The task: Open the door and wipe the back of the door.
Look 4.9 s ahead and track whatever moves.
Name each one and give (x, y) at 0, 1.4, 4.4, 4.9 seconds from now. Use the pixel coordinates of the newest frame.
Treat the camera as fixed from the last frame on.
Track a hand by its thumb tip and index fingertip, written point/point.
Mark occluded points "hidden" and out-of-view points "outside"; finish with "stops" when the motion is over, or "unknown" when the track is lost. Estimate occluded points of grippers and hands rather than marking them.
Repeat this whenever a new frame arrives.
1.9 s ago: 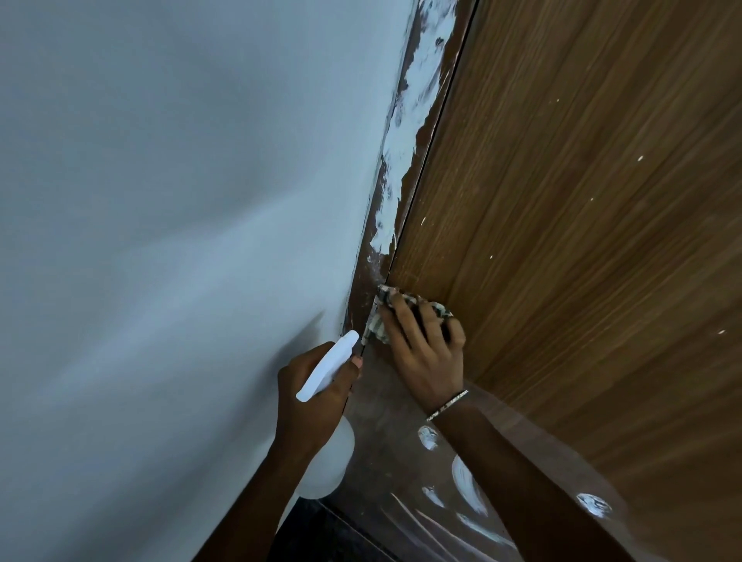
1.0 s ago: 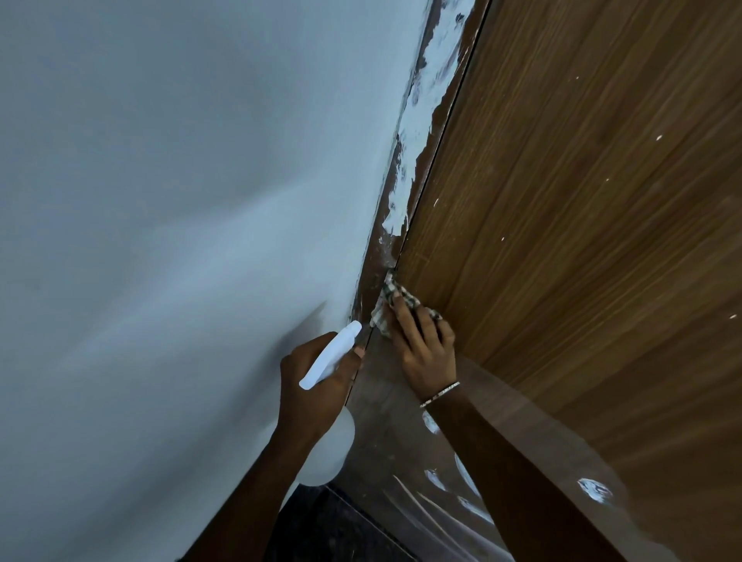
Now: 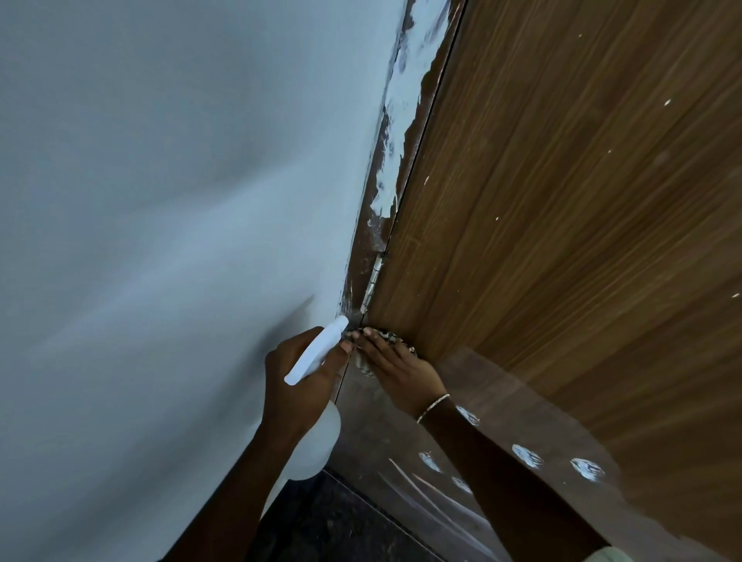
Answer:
white spray bottle: (310, 409) (335, 422) (474, 517) (412, 498)
checkered cloth: (380, 348) (391, 331) (463, 378) (573, 457)
left hand: (343, 342)/(334, 337) (356, 353)/(351, 350) (527, 449)/(494, 429) (462, 435)/(419, 408)
right hand: (378, 364)/(361, 336) (393, 346)/(375, 315) (466, 410)/(453, 372) (591, 483)/(559, 443)

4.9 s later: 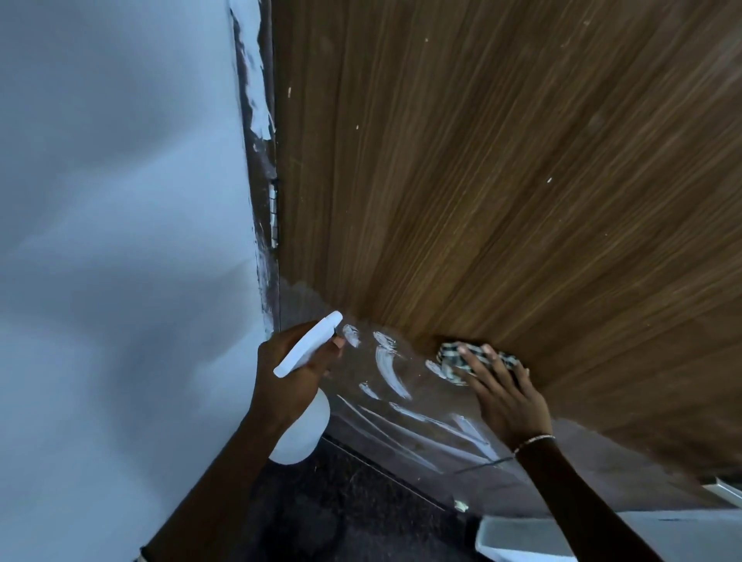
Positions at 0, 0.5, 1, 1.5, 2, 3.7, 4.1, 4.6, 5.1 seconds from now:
white spray bottle: (301, 396) (228, 388) (207, 386) (179, 388) (202, 392) (458, 505) (487, 525) (533, 541) (589, 556)
checkered cloth: (471, 363) (328, 289) (373, 310) (299, 280) (408, 349) hidden (495, 385) (615, 447) (628, 459)
left hand: (338, 335)/(320, 326) (264, 324)/(263, 319) (239, 325)/(239, 319) (219, 318)/(228, 323) (242, 334)/(239, 323) (492, 433)/(492, 436) (518, 453)/(503, 448) (569, 474)/(572, 469) (636, 498)/(620, 479)
right hand: (486, 384)/(458, 351) (334, 310)/(309, 282) (387, 331)/(361, 301) (299, 300)/(277, 275) (423, 360)/(396, 335) unknown

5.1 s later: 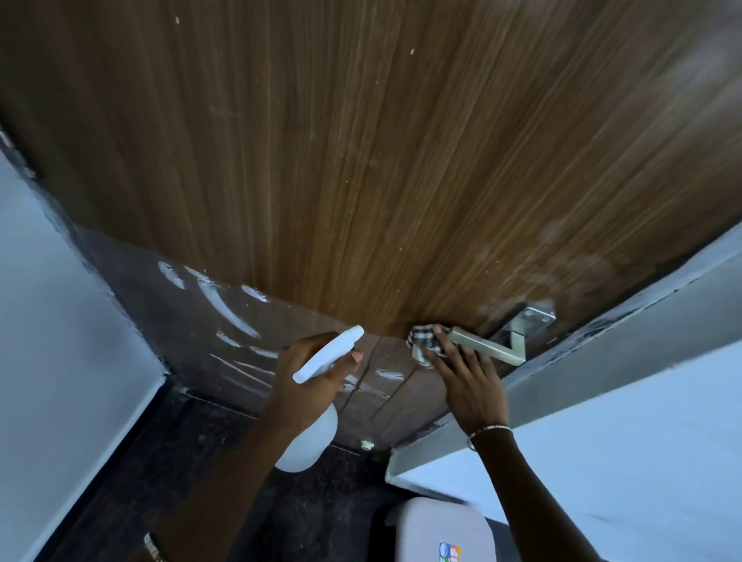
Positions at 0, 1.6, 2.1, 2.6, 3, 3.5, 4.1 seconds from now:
white spray bottle: (313, 407) hidden hidden (241, 383) (283, 357) (351, 368) (396, 373)
checkered cloth: (430, 344) hidden hidden (503, 274) (476, 300) (448, 357) (575, 322)

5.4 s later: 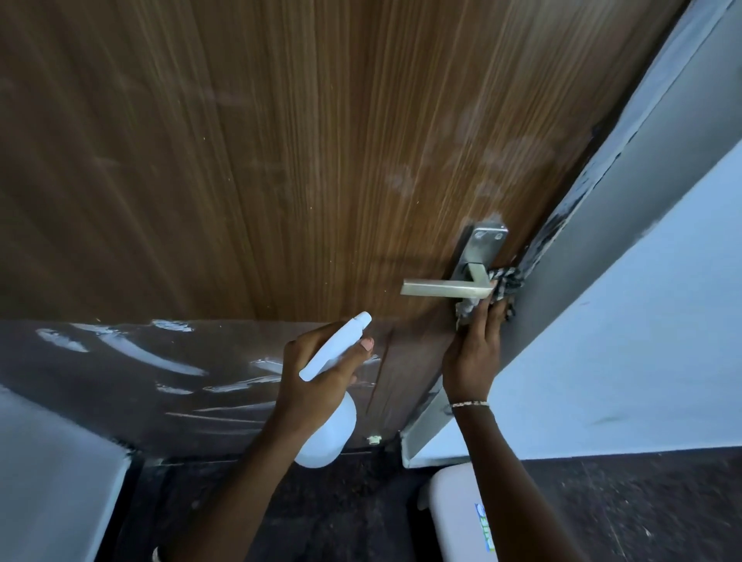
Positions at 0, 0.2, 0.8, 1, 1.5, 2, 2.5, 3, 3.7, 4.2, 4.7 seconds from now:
white spray bottle: (328, 397) (323, 417) (340, 425) (335, 430) (310, 426) (297, 408) (289, 416) (293, 423) (282, 422) (252, 432) (217, 443)
checkered cloth: (494, 291) (459, 335) (463, 324) (459, 329) (429, 336) (430, 311) (341, 313) (429, 357) (412, 355) (304, 327) (329, 329)
left hand: (369, 344)/(362, 328) (365, 369)/(359, 358) (370, 392)/(369, 400) (359, 390)/(358, 401) (333, 389)/(328, 380) (315, 370)/(313, 358) (306, 375)/(308, 369) (313, 383)/(316, 379) (296, 386)/(296, 373) (261, 392)/(262, 383) (223, 397)/(220, 396)
right hand: (474, 329)/(492, 285) (443, 361)/(465, 328) (459, 335)/(480, 323) (452, 339)/(473, 325) (411, 338)/(434, 319) (421, 320)/(440, 301) (344, 325)/(344, 307) (418, 367)/(439, 351) (402, 365)/(421, 349) (298, 338)/(300, 319) (314, 337)/(334, 317)

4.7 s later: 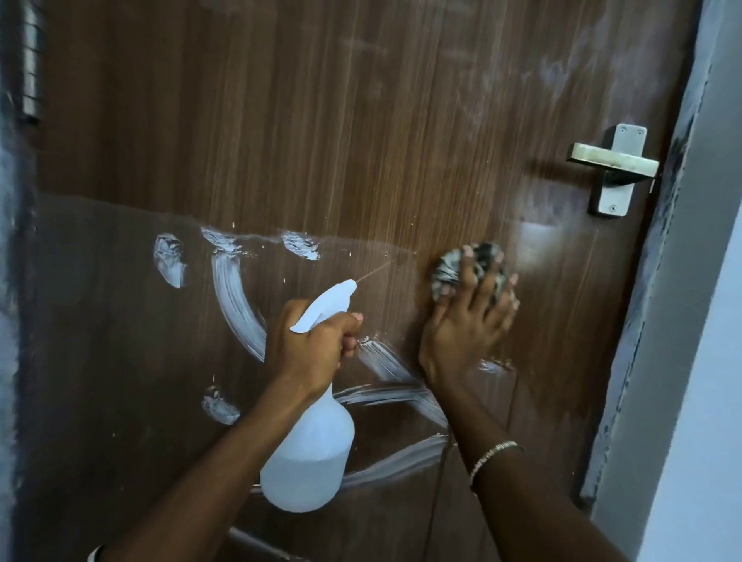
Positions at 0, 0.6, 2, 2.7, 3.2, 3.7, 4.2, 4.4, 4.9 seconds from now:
white spray bottle: (313, 407) (275, 402) (79, 438) (46, 420) (4, 403) outside outside outside outside
checkered cloth: (467, 273) (454, 274) (309, 254) (185, 239) (168, 226) (58, 221) (41, 206) (57, 209) (69, 278)
left hand: (350, 310)/(346, 309) (308, 302)/(306, 300) (120, 302)/(124, 302) (87, 298)/(89, 292) (49, 280)/(52, 280) (1, 300)/outside outside outside outside
right hand: (448, 287)/(475, 256) (442, 298)/(452, 258) (308, 285)/(298, 237) (189, 267)/(167, 221) (161, 256)/(147, 209) (55, 258)/(32, 210) (34, 233)/(17, 189) (52, 241)/(28, 191) (76, 300)/(45, 263)

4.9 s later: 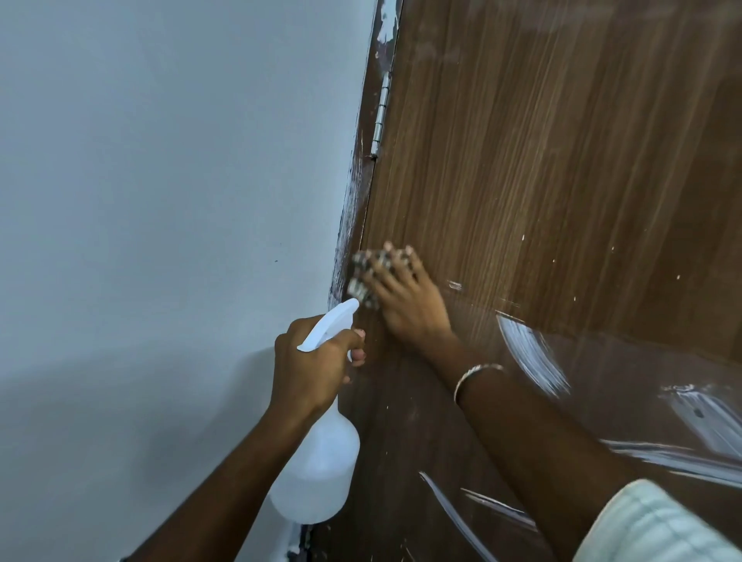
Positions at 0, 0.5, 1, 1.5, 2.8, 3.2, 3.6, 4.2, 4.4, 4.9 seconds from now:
white spray bottle: (319, 421) (324, 427) (335, 420) (354, 435) (414, 452) (424, 459) (442, 466) (456, 482) (460, 482) (491, 495)
checkered cloth: (378, 276) (381, 377) (436, 246) (468, 282) (506, 394) (583, 271) (507, 361) (505, 360) (487, 362) (677, 421)
left hand: (352, 328)/(351, 328) (369, 330)/(353, 325) (370, 324)/(367, 320) (390, 341)/(384, 338) (456, 358)/(450, 351) (464, 366)/(457, 358) (476, 372)/(475, 369) (496, 386)/(484, 379) (502, 388)/(489, 380) (543, 401)/(529, 392)
right hand: (381, 294)/(365, 264) (387, 402)/(370, 366) (434, 270)/(427, 230) (481, 305)/(458, 264) (513, 425)/(492, 377) (566, 300)/(576, 248) (502, 394)/(487, 347) (486, 396)/(481, 352) (484, 400)/(473, 356) (667, 457)/(656, 398)

